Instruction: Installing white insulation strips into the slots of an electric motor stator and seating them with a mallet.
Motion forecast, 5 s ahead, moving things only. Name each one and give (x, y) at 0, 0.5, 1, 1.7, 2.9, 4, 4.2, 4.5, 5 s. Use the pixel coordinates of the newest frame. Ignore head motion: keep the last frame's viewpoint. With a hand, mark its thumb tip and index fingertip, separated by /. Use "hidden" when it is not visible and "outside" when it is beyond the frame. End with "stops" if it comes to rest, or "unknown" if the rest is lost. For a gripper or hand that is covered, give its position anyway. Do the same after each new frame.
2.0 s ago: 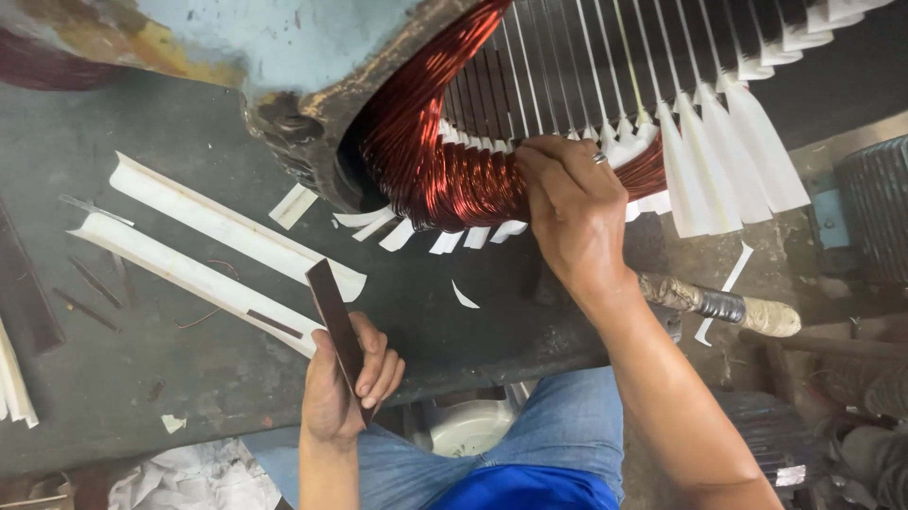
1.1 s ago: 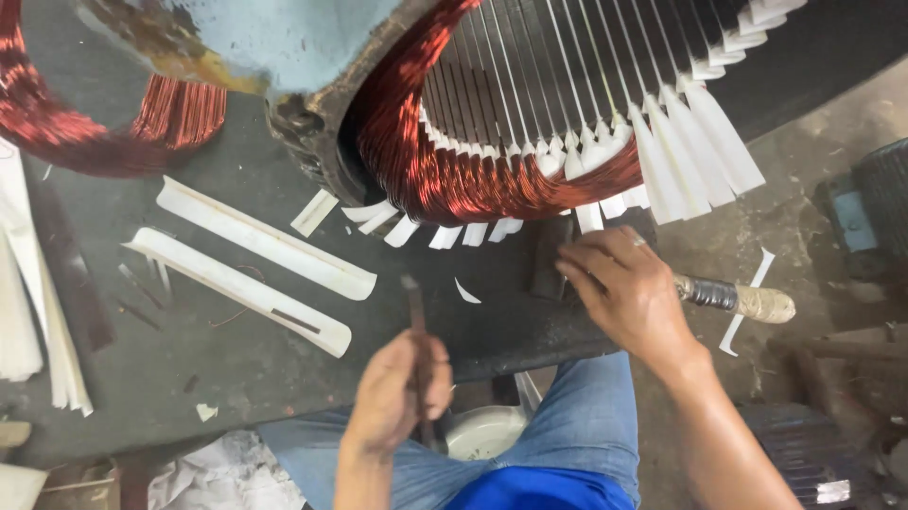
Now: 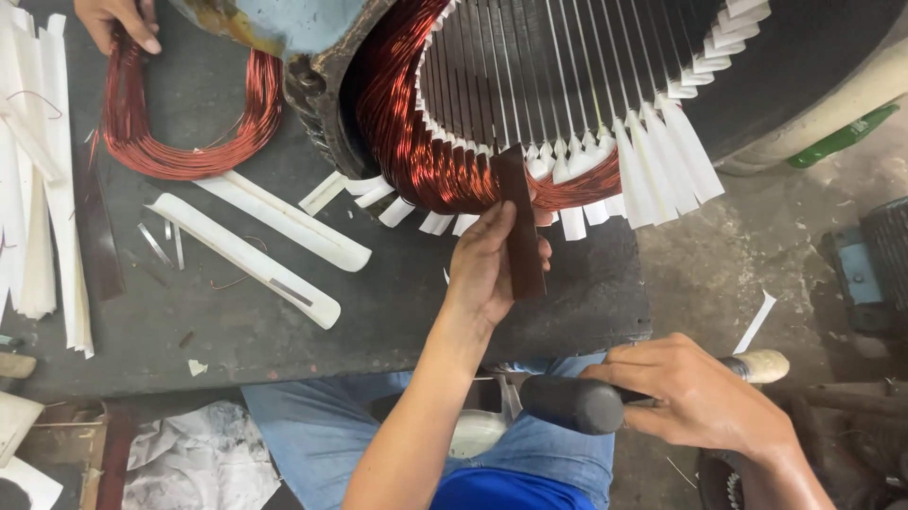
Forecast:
black rubber mallet with taped handle: (655, 388) (651, 349) (656, 349) (638, 324) (676, 337) (602, 366) (611, 348) (632, 307) (580, 184)
flat dark brown tamping stick: (519, 222) (523, 217) (525, 209) (524, 213) (492, 295) (492, 423) (493, 267) (531, 168) (515, 166)
left hand: (512, 203)/(532, 203) (512, 198)/(534, 198) (511, 187)/(534, 179) (510, 190)/(534, 179) (485, 272)/(505, 269) (473, 403)/(495, 385) (483, 299)/(513, 310) (528, 192)/(557, 212) (509, 179)/(541, 184)
right hand: (602, 405)/(581, 380) (583, 381)/(646, 362) (590, 378)/(637, 362) (583, 352)/(610, 335) (598, 358)/(619, 324) (590, 414)/(606, 380) unknown

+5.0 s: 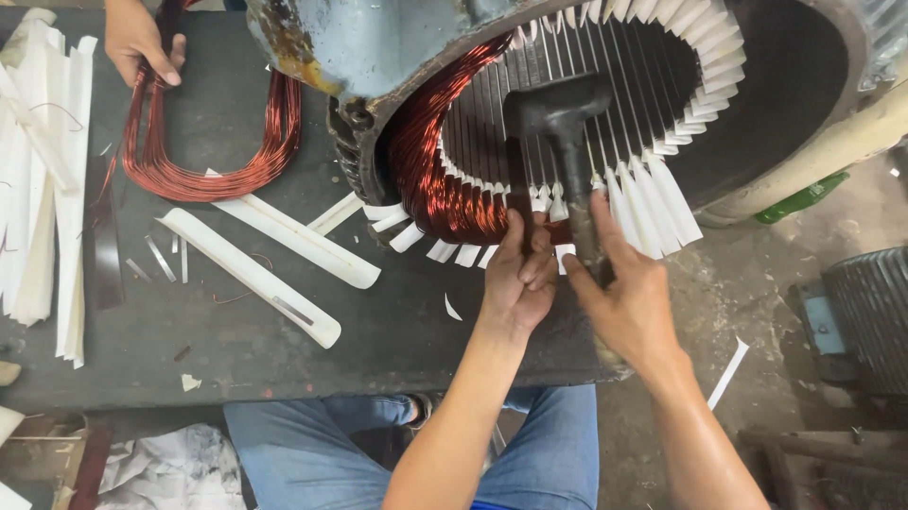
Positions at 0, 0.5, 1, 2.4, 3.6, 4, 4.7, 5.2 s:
black rubber mallet with taped handle: (582, 220) (572, 238) (588, 231) (611, 351) (607, 326) stops
flat dark brown tamping stick: (519, 201) (522, 216) (519, 219) (453, 342) (465, 341) stops
thin dark slot wedge strip: (138, 269) (138, 269) (138, 269) (138, 269) hidden (176, 327) (445, 351) (519, 192)
left hand: (511, 214)/(541, 219) (512, 214)/(541, 219) (511, 214)/(533, 219) (440, 349)/(403, 366) (161, 291)/(147, 305) (168, 315)/(179, 315) (442, 357)/(447, 356) (479, 218)/(387, 189)
right hand: (570, 270)/(591, 204) (569, 280)/(577, 218) (591, 284)/(598, 218) (628, 381)/(604, 330) (452, 389)/(437, 378) (461, 388)/(447, 375) (473, 371)/(452, 349) (527, 203)/(523, 191)

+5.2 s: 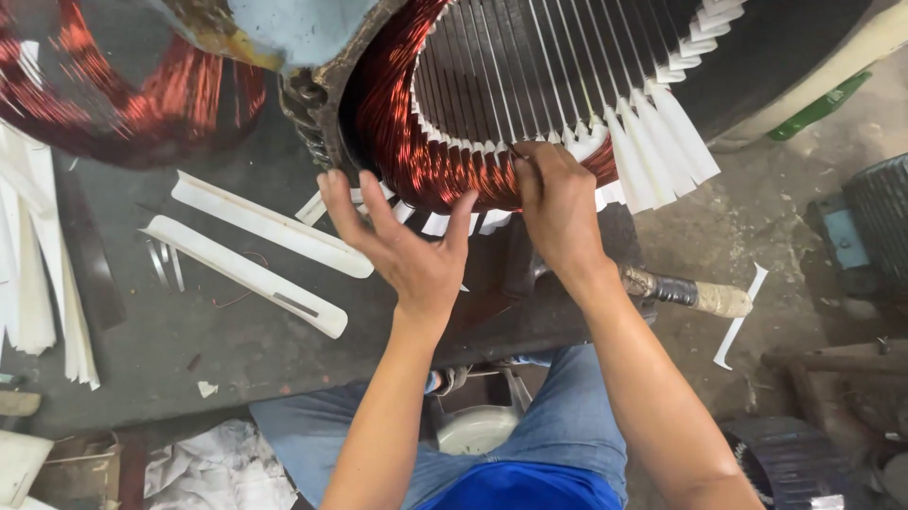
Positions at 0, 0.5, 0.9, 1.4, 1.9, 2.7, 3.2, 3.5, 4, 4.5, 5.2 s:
black rubber mallet with taped handle: (627, 280) (627, 280) (627, 280) (627, 280) (627, 280) (673, 320) (691, 383) (699, 411) (676, 410) (679, 381) (671, 333)
flat dark brown tamping stick: (475, 310) (475, 310) (475, 310) (475, 310) (475, 310) (478, 318) (525, 273) (526, 259) (537, 230) (535, 230) (533, 218)
left hand: (472, 187)/(365, 173) (452, 175)/(376, 164) (450, 180)/(378, 168) (451, 182)/(378, 168) (451, 181)/(376, 169) (484, 342)/(469, 320) (516, 232)/(543, 246) (514, 225)/(538, 237) (523, 199)/(548, 195) (519, 196)/(547, 187) (519, 184)/(543, 180)
right hand: (523, 161)/(517, 149) (515, 169)/(505, 150) (503, 165)/(509, 165) (501, 156)/(513, 174) (504, 152)/(512, 165) (651, 329)/(654, 303) (653, 394)/(641, 361) (649, 430)/(644, 426) (626, 434)/(606, 415) (619, 421)/(611, 399) (614, 356)/(650, 354)

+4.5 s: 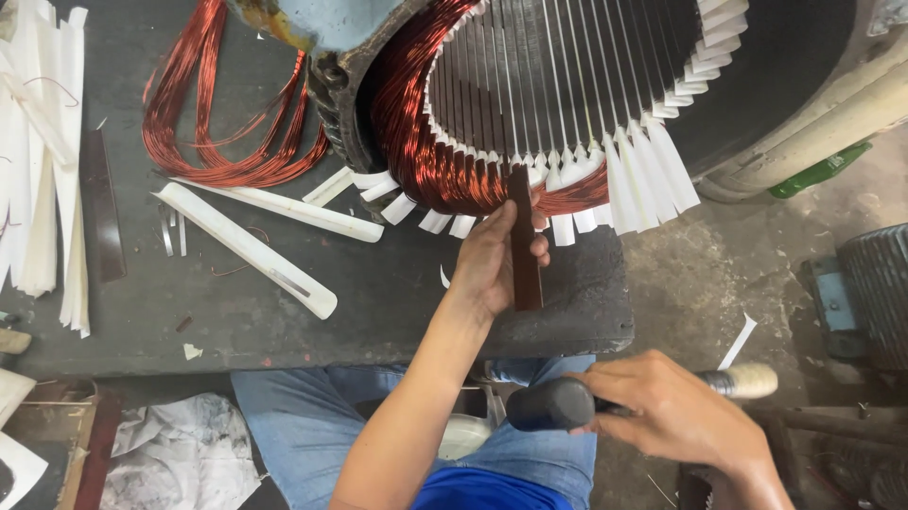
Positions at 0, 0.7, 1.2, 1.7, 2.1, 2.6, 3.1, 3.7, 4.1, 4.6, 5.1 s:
black rubber mallet with taped handle: (638, 394) (638, 348) (652, 366) (651, 381) (642, 362) (638, 325) (644, 316) (644, 320) (659, 355) (624, 325) (672, 397)
flat dark brown tamping stick: (524, 238) (524, 227) (527, 227) (527, 230) (527, 227) (529, 218) (532, 212) (531, 209) (510, 257) (461, 465) (540, 302)
left hand: (511, 201)/(538, 197) (512, 190)/(535, 190) (511, 186)/(538, 187) (513, 190)/(536, 200) (513, 185)/(535, 198) (509, 179)/(541, 192) (512, 179)/(542, 189) (511, 175)/(543, 183) (501, 219)/(522, 228) (469, 496)/(484, 464) (549, 342)/(558, 283)
right hand: (574, 419)/(569, 397) (577, 357)/(611, 360) (589, 388)/(579, 369) (593, 397)/(560, 360) (580, 385)/(578, 368) (580, 332)/(597, 329) (582, 341)/(597, 334) (583, 332)/(613, 334) (595, 381)/(590, 356) (616, 357)/(630, 303) (652, 436)/(664, 350)

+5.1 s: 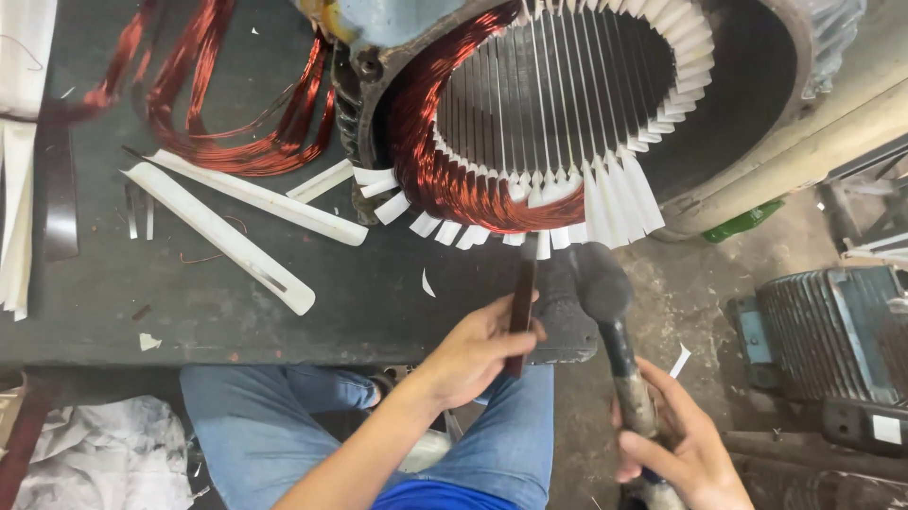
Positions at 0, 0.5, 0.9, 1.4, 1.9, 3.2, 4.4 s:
black rubber mallet with taped handle: (634, 399) (615, 252) (577, 220) (556, 226) (570, 222) (619, 311) (574, 318)
flat dark brown tamping stick: (522, 305) (520, 176) (516, 189) (513, 185) (512, 193) (524, 229) (390, 308)
left hand: (531, 341)/(539, 289) (525, 207)/(534, 216) (510, 195)/(525, 204) (507, 194)/(521, 198) (502, 202)/(513, 200) (500, 259)/(514, 285) (119, 223)/(114, 233)
right hand: (619, 433)/(629, 356) (602, 302)/(631, 227) (569, 259)/(574, 207) (551, 262)/(550, 203) (565, 256)/(567, 201) (608, 351)/(629, 295) (465, 430)/(451, 412)

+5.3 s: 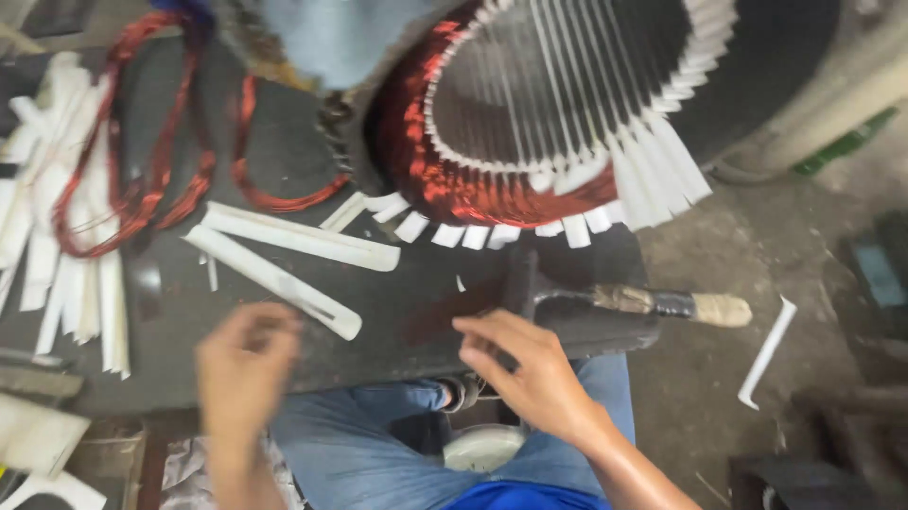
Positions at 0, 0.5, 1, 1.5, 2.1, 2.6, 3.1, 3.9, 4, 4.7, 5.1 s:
black rubber mallet with taped handle: (624, 299) (624, 299) (624, 299) (624, 299) (624, 299) (624, 299) (624, 299) (692, 352) (681, 378) (696, 461) (705, 448)
flat dark brown tamping stick: (454, 312) (454, 312) (454, 312) (454, 312) (454, 312) (454, 312) (454, 312) (464, 314) (465, 317) (560, 301) (562, 285)
thin dark slot wedge strip: (291, 326) (527, 213) (529, 184) (526, 171) (529, 171) (530, 173) (532, 172) hidden hidden hidden hidden
left hand: (292, 329)/(295, 320) (516, 233)/(512, 203) (533, 241)/(527, 196) (522, 244)/(525, 224) (515, 244)/(521, 220) (518, 246)/(523, 225) (516, 247)/(519, 244) (461, 331)/(449, 306) (462, 331)/(449, 319) (553, 262)/(562, 244) (542, 235)/(553, 228)
right hand: (466, 353)/(456, 326) (536, 196)/(541, 183) (533, 189)/(531, 177) (531, 198)/(529, 175) (525, 178)/(535, 181) (522, 181)/(540, 187) (530, 182)/(538, 189) (605, 345)/(608, 314) (646, 384)/(628, 348) (658, 496)/(623, 452) (640, 475)/(618, 459)

